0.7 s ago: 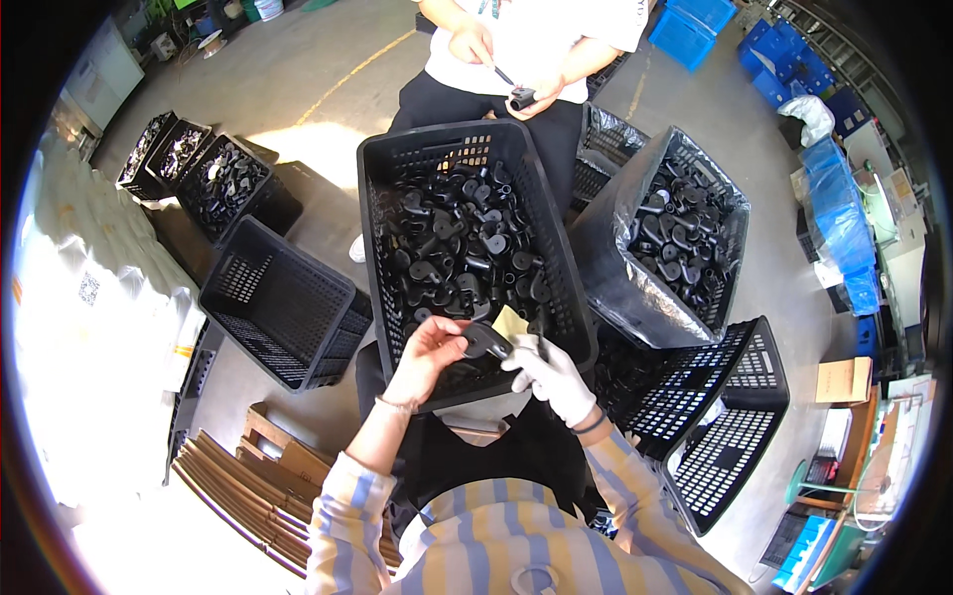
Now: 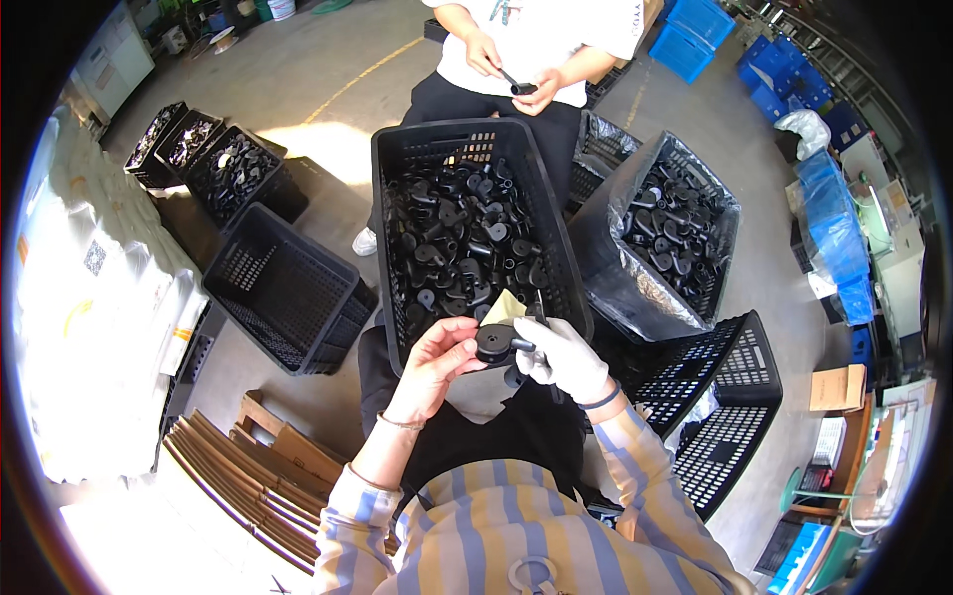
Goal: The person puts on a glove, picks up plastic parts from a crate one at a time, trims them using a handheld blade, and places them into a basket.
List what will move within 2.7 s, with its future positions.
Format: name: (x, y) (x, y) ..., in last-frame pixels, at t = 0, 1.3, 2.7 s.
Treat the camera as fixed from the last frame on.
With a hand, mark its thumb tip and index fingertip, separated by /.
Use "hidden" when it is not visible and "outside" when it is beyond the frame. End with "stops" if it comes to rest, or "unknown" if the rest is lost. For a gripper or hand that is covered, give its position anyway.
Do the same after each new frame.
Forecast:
handheld trimming blade: (541, 315) (623, 374) (558, 355)
left hand: (466, 339)/(472, 334) (423, 316)/(418, 310) (483, 362)/(494, 350)
right hand: (521, 322)/(516, 345) (608, 369)/(605, 370) (534, 373)/(525, 351)

